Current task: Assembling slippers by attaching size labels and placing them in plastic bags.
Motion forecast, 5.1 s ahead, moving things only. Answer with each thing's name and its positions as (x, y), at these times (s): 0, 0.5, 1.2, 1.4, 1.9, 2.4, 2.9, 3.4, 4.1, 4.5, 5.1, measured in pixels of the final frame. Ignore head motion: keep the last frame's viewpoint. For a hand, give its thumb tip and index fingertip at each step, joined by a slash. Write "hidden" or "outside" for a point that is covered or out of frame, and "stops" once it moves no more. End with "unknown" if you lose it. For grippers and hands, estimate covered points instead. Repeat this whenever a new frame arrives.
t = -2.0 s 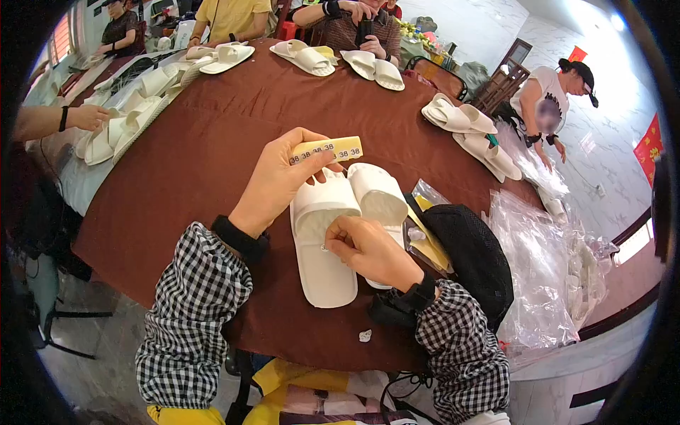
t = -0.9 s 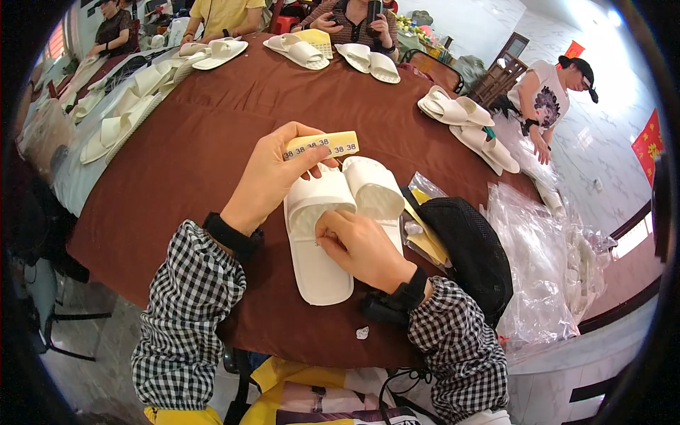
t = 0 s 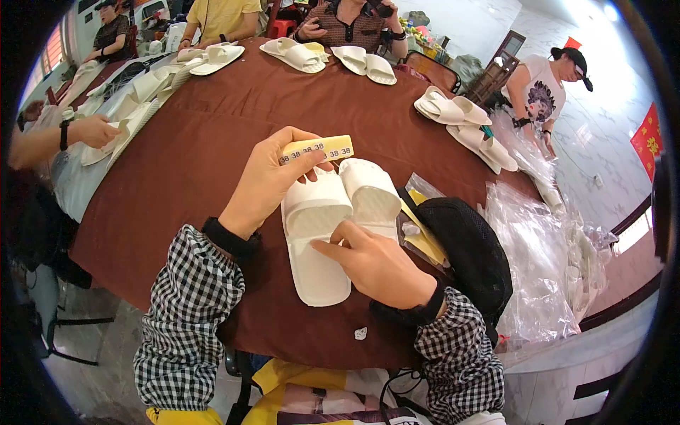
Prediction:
yellow sheet of size stickers: (318, 150) (320, 151) (320, 151) (320, 151) (320, 151) (320, 154) (312, 137) (280, 137) (318, 177) (351, 241) (219, 154)
white slipper: (317, 238) (317, 238) (317, 238) (317, 238) (317, 238) (317, 238) (317, 238) (297, 216) (292, 174) (288, 205) (180, 155)
white slipper: (373, 215) (373, 215) (373, 215) (373, 215) (373, 215) (373, 215) (373, 215) (361, 227) (365, 225) (350, 219) (243, 154)
small size 38 sticker: (311, 243) (313, 244) (314, 244) (316, 246) (318, 246) (317, 245) (317, 245) (291, 224) (284, 220) (280, 218) hidden
left hand: (323, 151)/(325, 145) (325, 151)/(326, 146) (325, 152)/(327, 146) (325, 152)/(327, 145) (325, 153)/(327, 147) (322, 154)/(323, 146) (323, 180)/(334, 151) (285, 189)/(296, 141) (331, 238)/(342, 175) (356, 289)/(360, 239) (224, 194)/(218, 171)
right hand: (350, 263)/(324, 243) (352, 264)/(323, 241) (355, 267)/(323, 243) (357, 268)/(324, 245) (357, 267)/(323, 245) (362, 259)/(340, 244) (399, 221)/(399, 206) (372, 233)/(377, 205) (374, 220)/(380, 211) (379, 211)/(380, 210) (372, 222)/(370, 212)

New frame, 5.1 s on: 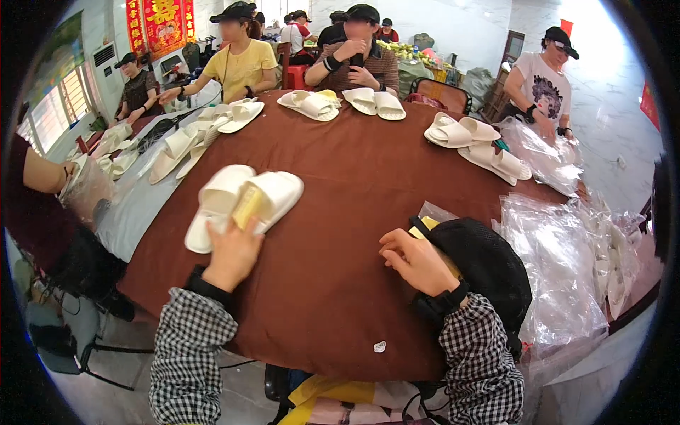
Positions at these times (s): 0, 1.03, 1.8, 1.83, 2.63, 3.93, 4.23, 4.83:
yellow sheet of size stickers: (250, 205) (239, 170) (537, 291) (538, 286) (524, 238) (523, 278) (542, 298) (532, 304)
white slipper: (216, 207) (186, 184) (186, 184) (186, 184) (186, 184) hidden hidden hidden
stack of clear plastic bags: (552, 271) (552, 271) (552, 271) (552, 271) (552, 273) (557, 269) (567, 257) (576, 268)
left hand: (257, 239)/(250, 220) (248, 190)/(252, 171) (525, 341)/(546, 291) (525, 343)/(546, 292) (512, 257)/(515, 250) (513, 326)/(505, 295) (526, 337)/(539, 297) (515, 346)/(515, 314)
right hand: (386, 251)/(385, 243) (573, 343)/(600, 301) (565, 328)/(568, 304) (574, 331)/(576, 307) (543, 341)/(539, 331) (561, 328)/(571, 301) (538, 306)/(545, 283) (590, 306)/(603, 291)

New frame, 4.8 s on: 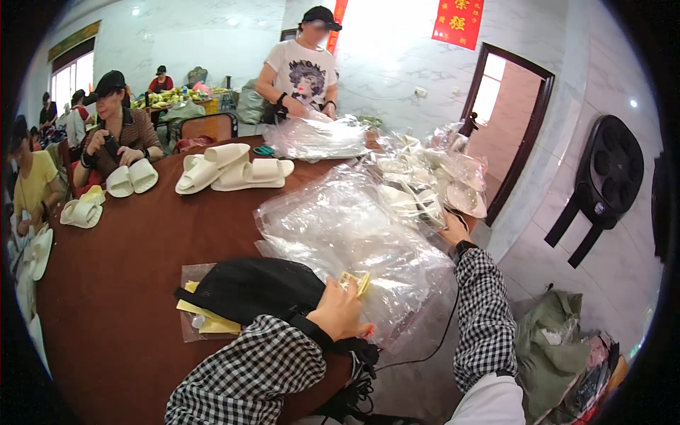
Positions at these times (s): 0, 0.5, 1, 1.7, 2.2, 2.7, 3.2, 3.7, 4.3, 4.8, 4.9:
yellow sheet of size stickers: (356, 283) (348, 281) (346, 290) (282, 191) (307, 217) (320, 222) (295, 229) (302, 228) (332, 257) (352, 286) (354, 286)
stack of clear plastic bags: (356, 244) (325, 256) stops
clear plastic bag: (430, 202) (462, 181) (334, 231) (355, 254) (361, 249) (360, 247) (358, 255) (352, 249) (339, 260) stops
large white slipper: hidden (453, 192) (335, 245) (344, 262) (355, 257) (362, 252) (371, 278) (571, 224) (337, 215) (356, 200) (355, 183)
large white slipper: hidden (476, 180) (360, 229) (372, 240) (372, 225) (379, 223) (385, 238) (382, 224) (379, 209) (407, 164) (416, 144)
left hand: (370, 328)/(348, 301) (365, 325)/(343, 304) (371, 307)/(349, 281) (297, 218)/(294, 203) (312, 245)/(311, 234) (321, 245)/(317, 238) (345, 283)/(335, 273) (333, 262)/(312, 240) (345, 286)/(328, 281) (347, 319)/(345, 291) (346, 319)/(344, 292)
right hand: (435, 229)/(441, 208) (474, 119)/(477, 115) (285, 182)/(298, 167) (435, 231)/(435, 231) (373, 259)/(366, 238) (394, 253)/(378, 243) (412, 273)/(404, 264) (586, 240)/(583, 234) (361, 218)/(358, 219) (388, 185)/(400, 184) (390, 165)/(407, 164)

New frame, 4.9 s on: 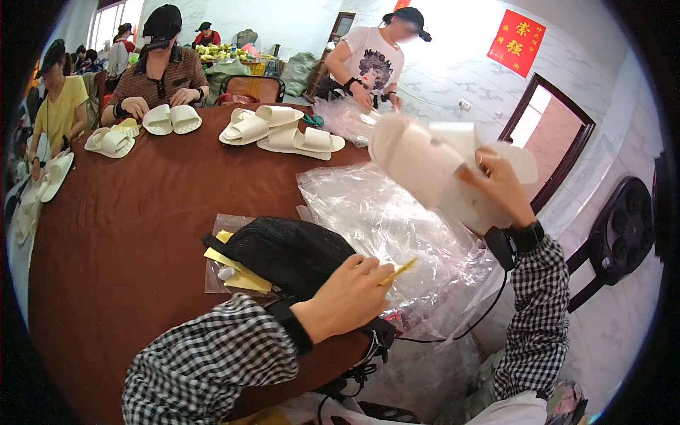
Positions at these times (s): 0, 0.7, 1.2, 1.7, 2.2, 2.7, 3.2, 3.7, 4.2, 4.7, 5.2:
yellow sheet of size stickers: (397, 271) (57, 249) (363, 256) (372, 261) (369, 240) (154, 177) (101, 241) (125, 250) (159, 247) (162, 277) (163, 283)
stack of clear plastic bags: (388, 236) (388, 236) (390, 218) (389, 214) (381, 229) stops
clear plastic bag: (393, 244) (391, 230) (389, 221) (388, 217) (388, 214) hidden hidden hidden hidden hidden hidden
large white slipper: (433, 175) (114, 314) (114, 314) (114, 314) (114, 314) (114, 314) (122, 316) (148, 327) stops
large white slipper: (483, 157) (180, 289) (180, 289) (180, 289) (180, 289) (180, 289) (187, 292) (205, 301) (193, 308) stops
left hand: (382, 302)/(386, 275) (67, 252)/(61, 227) (346, 294)/(365, 271) (365, 281)/(367, 275) (367, 269)/(377, 255) (155, 231)/(168, 178) (116, 290)/(107, 240) (145, 295)/(129, 251) (164, 273)/(163, 227) (159, 286)/(161, 267) (162, 288)/(166, 276)
right hand: (457, 169)/(469, 173) (305, 261)/(288, 239) (369, 275)/(361, 250) (376, 282)/(360, 253) (390, 253)/(380, 233) (534, 313)/(526, 283) (198, 269)/(172, 242) (224, 272)/(201, 238) (199, 252)/(188, 218) (183, 274)/(172, 256) (182, 285)/(177, 275)

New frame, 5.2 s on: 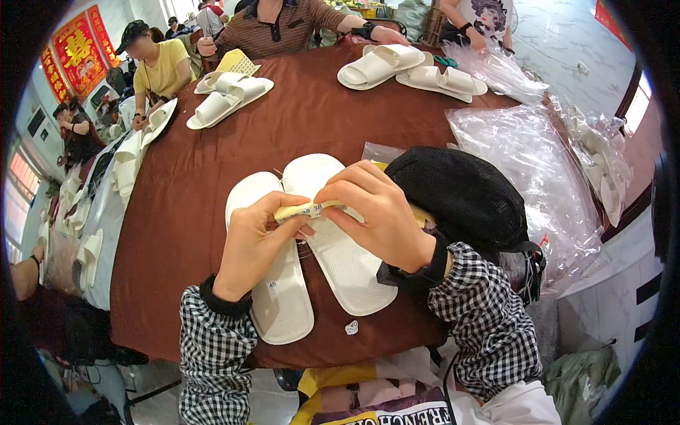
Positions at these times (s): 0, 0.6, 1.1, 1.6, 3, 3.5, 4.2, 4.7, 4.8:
yellow sheet of size stickers: (305, 210) (287, 192) (277, 184) (276, 184) (256, 176) (249, 173) stops
small size 38 sticker: (317, 209) (345, 232) (347, 249) stops
left hand: (302, 216)/(307, 204) (282, 201)/(285, 186) (272, 193)/(273, 175) (271, 194)/(274, 176) (252, 181)/(255, 167) (245, 179)/(250, 165) (239, 173)/(245, 159) stops
right hand: (329, 214)/(326, 202) (349, 225)/(351, 220) (351, 242)/(356, 241) (351, 243)/(355, 236) (374, 263)/(350, 252) (379, 269)/(353, 255) (386, 268)/(358, 253) (339, 297)/(297, 277) (328, 296)/(280, 277)

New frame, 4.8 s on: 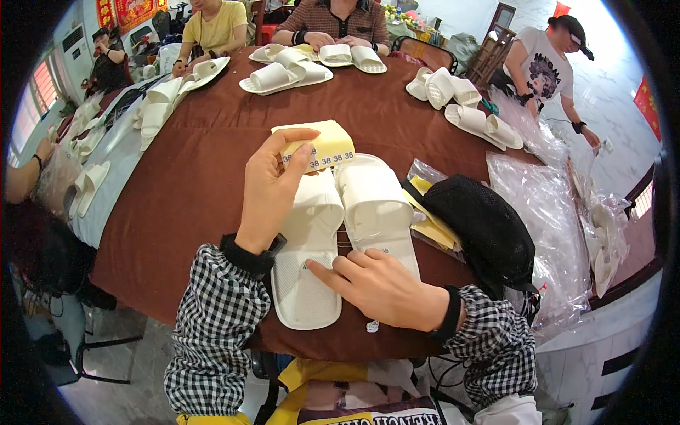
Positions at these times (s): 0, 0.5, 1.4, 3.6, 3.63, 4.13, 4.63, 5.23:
yellow sheet of size stickers: (317, 146) (314, 146) (317, 168) (288, 160) (285, 161) (291, 150) (277, 131) (263, 138)
large white slipper: (378, 229) (378, 229) (353, 236) hidden hidden hidden hidden hidden
small size 38 sticker: (385, 251) (369, 250) (345, 249) hidden hidden hidden hidden hidden
white slipper: (491, 127) (491, 127) (491, 127) (478, 132) (479, 134) (461, 133) (343, 176) (355, 179)
white slipper: (472, 122) (472, 122) (472, 122) (456, 125) (457, 127) (433, 132) (286, 215) (268, 220)
left hand: (310, 146)/(319, 136) (308, 153)/(322, 143) (320, 235)/(330, 177) (286, 181)/(303, 167) (274, 184)/(291, 170) (282, 181)/(300, 160) (286, 164)/(292, 139) (265, 181)/(278, 139)
right hand: (351, 290)/(313, 261) (365, 289)/(333, 270) (377, 252)/(382, 198) (473, 133)/(479, 126) (460, 132)/(467, 126) (443, 134)/(448, 139) (345, 224)/(339, 208) (392, 187)/(389, 169)

